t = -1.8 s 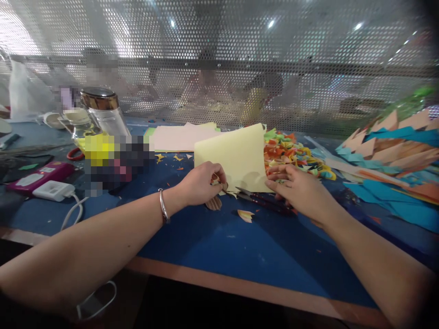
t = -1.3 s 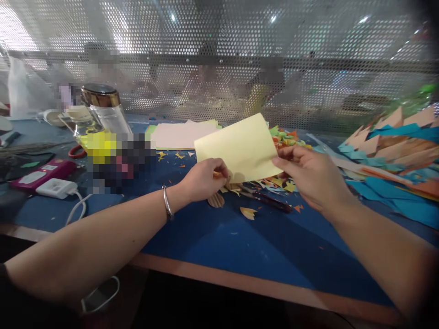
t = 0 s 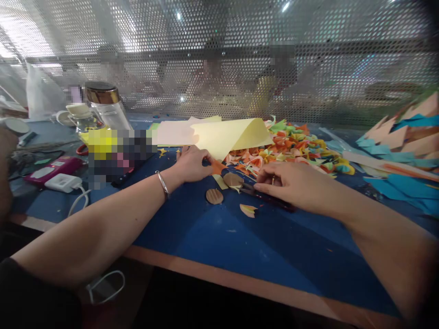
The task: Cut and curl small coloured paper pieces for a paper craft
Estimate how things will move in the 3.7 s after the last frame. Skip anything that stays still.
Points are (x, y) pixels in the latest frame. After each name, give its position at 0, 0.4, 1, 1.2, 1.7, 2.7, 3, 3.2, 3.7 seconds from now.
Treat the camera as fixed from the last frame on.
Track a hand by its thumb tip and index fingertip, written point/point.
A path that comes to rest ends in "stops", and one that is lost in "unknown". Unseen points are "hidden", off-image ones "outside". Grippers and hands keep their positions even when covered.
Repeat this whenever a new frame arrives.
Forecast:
dark-handled scissors: (264, 194) (261, 195) (259, 192) (261, 190) (268, 188) (250, 185) (243, 184) stops
left hand: (209, 171)/(211, 164) (215, 183)/(222, 178) (223, 188)/(225, 177) (216, 186)/(223, 179) (218, 182)/(223, 185) (221, 189)/(220, 177) (221, 189)/(220, 177) (220, 187)/(219, 179) (214, 179)/(218, 181)
right hand: (254, 186)/(261, 191) (256, 194)/(266, 197) (257, 201)/(266, 197) (257, 200)/(268, 197) (261, 189)/(276, 191) (240, 196)/(247, 198) (235, 194)/(241, 197) (235, 191)/(237, 194) (238, 189)/(243, 193)

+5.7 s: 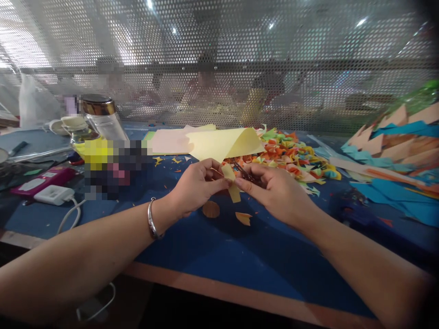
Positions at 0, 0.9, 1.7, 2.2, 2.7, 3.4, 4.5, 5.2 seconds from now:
small pale yellow paper strip: (231, 183) (228, 177) (225, 158) (226, 159) (227, 163) (228, 162) (229, 164) (231, 166)
left hand: (240, 186)/(225, 176) (242, 181)/(231, 182) (237, 160)/(229, 162) (241, 159)/(233, 162) (243, 162)/(241, 167) (242, 162)/(240, 170) (246, 164)/(244, 174) (249, 168)/(247, 177)

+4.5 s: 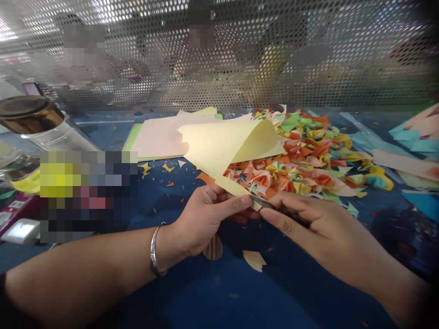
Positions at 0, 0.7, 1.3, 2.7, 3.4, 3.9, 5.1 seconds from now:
small pale yellow paper strip: (235, 190) (237, 192) (238, 191) (242, 200) (244, 198) (245, 199) (249, 204)
left hand: (260, 197)/(256, 204) (265, 203)/(261, 209) (256, 197)/(252, 202) (271, 212)/(257, 216) (259, 202)/(247, 209) (265, 205)/(249, 212) (260, 205)/(252, 215)
right hand: (260, 209)/(272, 228) (259, 211)/(271, 229) (260, 210)/(277, 228) (259, 212)/(281, 235) (261, 212)/(281, 233) (263, 212)/(281, 233) (263, 212)/(285, 233)

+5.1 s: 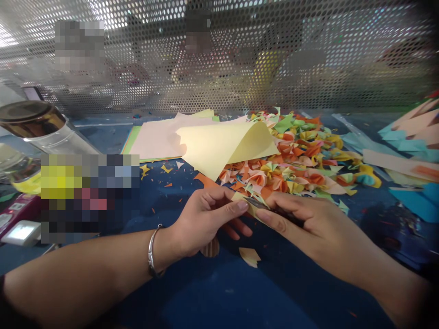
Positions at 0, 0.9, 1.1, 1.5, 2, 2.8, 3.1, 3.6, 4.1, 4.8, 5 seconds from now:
dark-handled scissors: (263, 207) (263, 208) (263, 208) (264, 208) (266, 210) (266, 209) (267, 209) (267, 209) (268, 209) (267, 219) (266, 219)
small pale yellow paper strip: (244, 202) (253, 213) (253, 213) (255, 216) (256, 218) (256, 222) (257, 225) (256, 228) (222, 183) (222, 198) (219, 205)
left hand: (254, 203)/(247, 213) (256, 206)/(246, 216) (256, 206)/(245, 216) (259, 209)/(246, 218) (262, 213)/(247, 219) (263, 213)/(248, 221) (264, 212)/(246, 219) (260, 213)/(245, 221) (224, 188)/(217, 188) (221, 201)/(237, 192) (229, 210)/(251, 199)
right hand: (257, 209)/(279, 230) (255, 211)/(279, 232) (255, 210)/(281, 232) (255, 212)/(283, 233) (255, 212)/(286, 233) (257, 212)/(286, 235) (255, 211)/(286, 234) (256, 211)/(282, 233) (257, 211)/(279, 230) (250, 225)/(261, 226) (251, 226)/(265, 228)

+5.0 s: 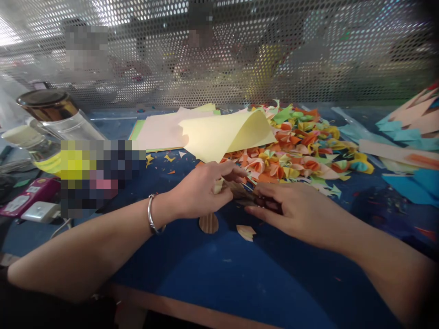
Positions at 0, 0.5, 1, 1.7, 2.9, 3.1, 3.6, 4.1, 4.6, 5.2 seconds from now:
small pale yellow paper strip: (217, 186) (217, 191) (217, 196) stops
thin pale yellow paper sliver: (250, 181) (243, 181) (230, 175) (242, 190) (245, 186) (246, 186) (249, 190) (247, 191) (248, 188) (245, 185)
left hand: (227, 191)/(248, 181) (234, 199)/(251, 183) (239, 171)/(231, 171) (247, 177)/(235, 181) (252, 196)/(249, 200) (251, 198)/(249, 202) (257, 200)/(250, 205) (254, 203)/(247, 202) (254, 199)/(244, 197) (249, 197)/(242, 193)
right hand: (247, 207)/(261, 210) (248, 206)/(262, 209) (252, 212)/(271, 212) (255, 199)/(246, 193) (247, 191)/(251, 196) (248, 192)/(251, 196) (249, 189)/(254, 192) (247, 190)/(255, 189) (244, 191)/(255, 187) (243, 188)/(252, 182)

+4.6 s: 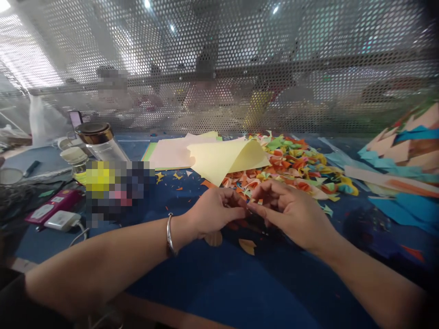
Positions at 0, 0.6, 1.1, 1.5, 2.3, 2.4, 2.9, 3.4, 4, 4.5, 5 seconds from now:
thin pale yellow paper sliver: (248, 203) (246, 200) (246, 202) (245, 202) (246, 200) (246, 201) (235, 189) (235, 188) (234, 186) stops
thin blue quilling tool: (237, 195) (237, 195) (237, 195) (237, 195) (237, 195) (237, 195) (237, 195) (245, 200) (254, 204) (256, 202) (253, 181)
left hand: (254, 214)/(246, 211) (250, 212)/(243, 208) (255, 213)/(243, 207) (255, 216)/(242, 207) (252, 214)/(241, 201) (252, 214)/(241, 200) (243, 197)/(235, 191) (242, 195)/(235, 193) (241, 194)/(234, 191) stops
right hand: (245, 205)/(255, 202) (244, 203)/(252, 198) (243, 205)/(252, 198) (244, 205)/(251, 199) (245, 204)/(251, 200) (245, 204)/(251, 200) (256, 191)/(266, 192) (248, 222)/(261, 226) (259, 210)/(269, 216) (267, 218)/(273, 222) (267, 203)/(275, 205)

